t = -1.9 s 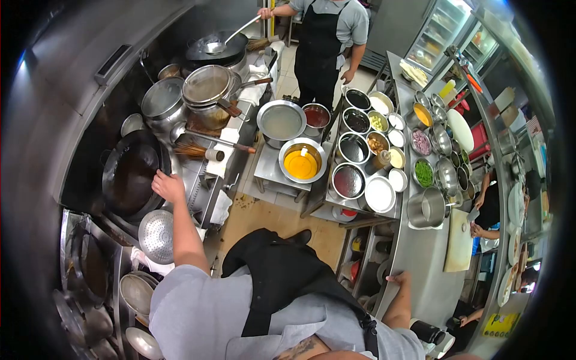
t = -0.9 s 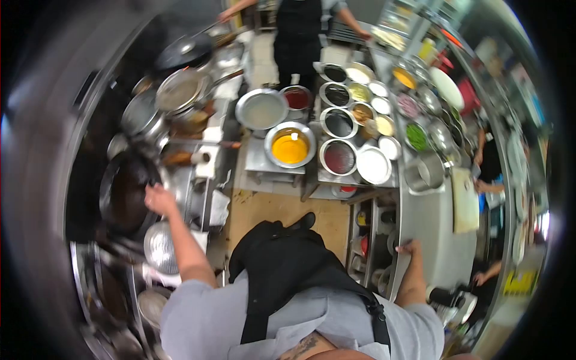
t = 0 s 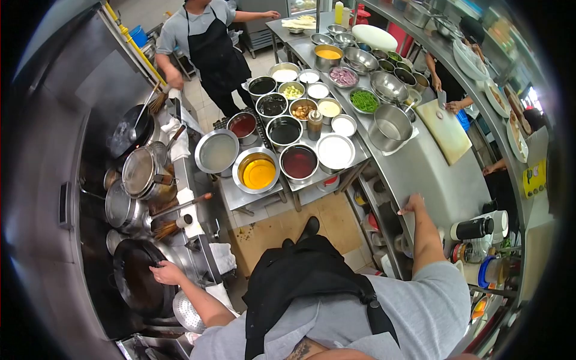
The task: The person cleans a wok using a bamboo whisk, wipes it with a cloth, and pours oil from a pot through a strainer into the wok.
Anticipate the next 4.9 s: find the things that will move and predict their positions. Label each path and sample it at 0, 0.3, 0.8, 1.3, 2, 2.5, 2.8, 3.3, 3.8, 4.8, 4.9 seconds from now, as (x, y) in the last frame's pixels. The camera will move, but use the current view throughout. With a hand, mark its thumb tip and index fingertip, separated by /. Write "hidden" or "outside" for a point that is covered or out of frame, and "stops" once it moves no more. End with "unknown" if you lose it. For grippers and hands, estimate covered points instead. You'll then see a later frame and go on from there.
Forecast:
long metal ladle with wooden handle: (176, 209) (176, 209) (176, 209) (176, 209) (176, 209) (176, 209) (176, 209) (176, 209) (160, 217) (95, 216) (111, 221)

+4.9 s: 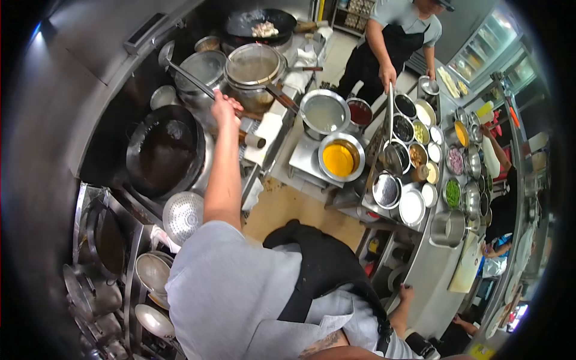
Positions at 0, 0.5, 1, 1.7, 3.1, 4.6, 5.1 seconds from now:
long metal ladle with wooden handle: (197, 85) (237, 122) (246, 122) (249, 126) stops
left hand: (213, 90)/(225, 98) (258, 129)/(264, 133) (283, 130)/(284, 134) (313, 237)/(313, 243) (354, 272)/(343, 269) (295, 246)/(286, 248) (297, 245)/(289, 249)
right hand: (400, 284)/(407, 286) (400, 281)/(404, 288) (404, 286)/(415, 291) (418, 282)/(419, 282) (417, 271)/(426, 268) (412, 268)/(423, 263) (411, 268)/(423, 264)

